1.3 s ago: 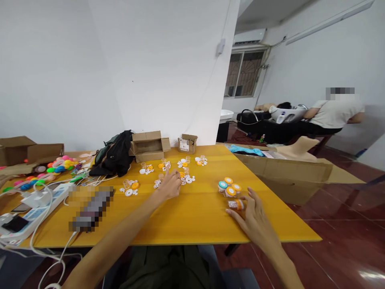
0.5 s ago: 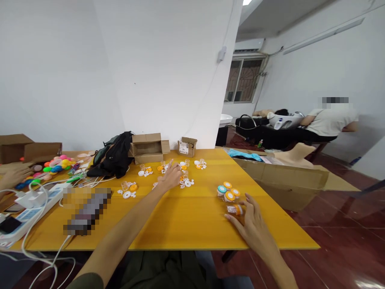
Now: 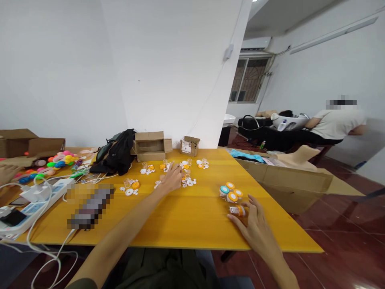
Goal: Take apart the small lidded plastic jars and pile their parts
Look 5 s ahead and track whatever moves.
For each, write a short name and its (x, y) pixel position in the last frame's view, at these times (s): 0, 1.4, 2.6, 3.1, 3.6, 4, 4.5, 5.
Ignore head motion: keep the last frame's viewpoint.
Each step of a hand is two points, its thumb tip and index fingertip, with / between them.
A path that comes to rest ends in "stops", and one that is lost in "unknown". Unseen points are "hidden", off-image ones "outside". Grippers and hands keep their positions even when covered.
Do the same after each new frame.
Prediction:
small jar with orange lid: (238, 210) (230, 220) (177, 196) (177, 196) (177, 196) (178, 195) (176, 196) (175, 198)
left hand: (178, 178)/(182, 180) (172, 184)/(173, 183) (182, 200)/(179, 194) (182, 201)/(178, 196) (180, 201)/(178, 197) (180, 198)/(177, 192) (181, 200)/(178, 198) (177, 202)/(184, 194)
right hand: (230, 215)/(238, 203) (229, 224)/(232, 217) (177, 197)/(177, 196) (177, 198)/(177, 199) (177, 197)/(178, 197) (177, 197)/(178, 196) (178, 204)/(178, 202) (176, 200)/(179, 198)

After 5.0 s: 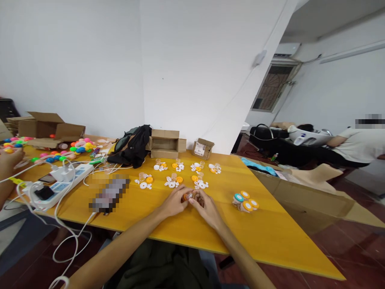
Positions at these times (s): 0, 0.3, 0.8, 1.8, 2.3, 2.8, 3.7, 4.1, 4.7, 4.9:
bunch of four lidded jars: (245, 201) (245, 201) (245, 201) (245, 201) (252, 208) (269, 216) (273, 220) stops
right hand: (188, 199)/(190, 198) (191, 195)/(191, 198) (190, 197)/(191, 199) (224, 192)/(229, 185) (239, 203)/(241, 202) (249, 208)/(257, 210) (188, 192)/(189, 197) (191, 196)/(189, 197) stops

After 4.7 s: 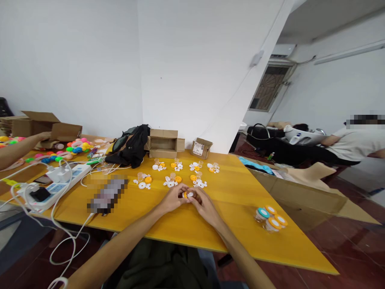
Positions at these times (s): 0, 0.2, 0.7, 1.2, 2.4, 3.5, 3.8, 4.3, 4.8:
small jar with orange lid: (186, 195) (186, 195) (184, 188) (183, 187) (183, 186) (183, 187) (184, 188) (185, 190) (186, 191)
clear plastic cup: hidden hidden hidden hidden (194, 185) (217, 179) stops
left hand: (193, 201)/(190, 193) (194, 201)/(190, 192) (190, 194)/(191, 189) (189, 190)/(189, 185) (189, 191)/(188, 183) (189, 193)/(188, 187) (189, 195)/(188, 188) (192, 196)/(188, 187) (190, 198)/(189, 191)
right hand: (189, 197)/(187, 194) (188, 195)/(188, 195) (186, 185)/(187, 188) (185, 186)/(186, 185) (191, 183)/(189, 181) (215, 180)/(215, 177) (215, 180)/(216, 177) (186, 190)/(185, 191) (187, 192)/(186, 194)

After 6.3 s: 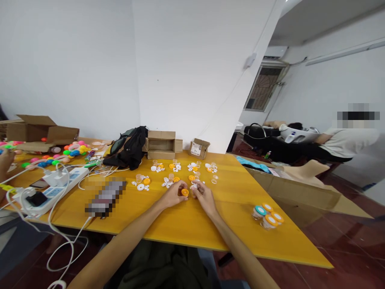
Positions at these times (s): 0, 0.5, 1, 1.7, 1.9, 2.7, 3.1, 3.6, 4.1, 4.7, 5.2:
left hand: (187, 200)/(187, 190) (187, 191)/(188, 188) (187, 188)/(187, 189) (189, 189)/(188, 188) (189, 189)/(187, 188) (190, 192)/(191, 191) (189, 190)/(190, 188) (181, 186)/(186, 184) (184, 188)/(187, 191) (185, 187)/(188, 189) (190, 190)/(191, 189)
right hand: (190, 186)/(190, 185) (188, 188)/(185, 187) (186, 190)/(187, 189) (187, 191)/(184, 189) (188, 189)/(186, 190) (190, 186)/(192, 196) (191, 185)/(191, 195) (192, 184)/(191, 192) (188, 187)/(188, 189) stops

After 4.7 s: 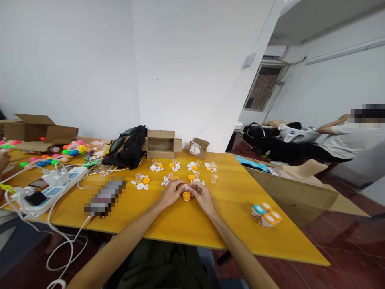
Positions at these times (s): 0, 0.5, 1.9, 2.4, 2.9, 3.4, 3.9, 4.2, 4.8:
small jar with orange lid: (186, 196) (186, 196) (186, 196) (186, 196) (186, 196) (185, 188) stops
left hand: (184, 186)/(187, 188) (189, 189)/(190, 188) (180, 188)/(185, 192) (180, 185)/(185, 187) (189, 201)/(189, 199) (188, 191)/(191, 186) (189, 193)/(192, 185) (190, 193)/(191, 186) (189, 191)/(189, 186)

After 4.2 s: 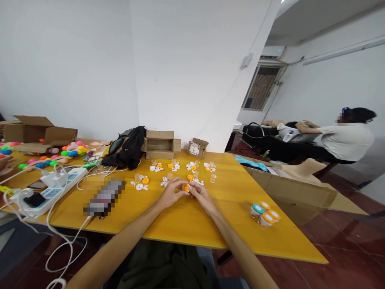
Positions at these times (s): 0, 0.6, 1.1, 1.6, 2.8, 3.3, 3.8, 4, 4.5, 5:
left hand: (189, 193)/(190, 186) (188, 191)/(188, 186) (187, 191)/(187, 184) (185, 193)/(189, 187) (185, 191)/(189, 188) (184, 189)/(190, 189) (183, 187)/(183, 189) (182, 188)/(183, 191) (179, 189)/(181, 192) (178, 190)/(180, 194)
right hand: (188, 187)/(184, 187) (189, 187)/(185, 186) (189, 186)/(187, 186) (194, 183)/(193, 182) (192, 185)/(189, 181) (190, 187)/(187, 183) (190, 187)/(187, 183) stops

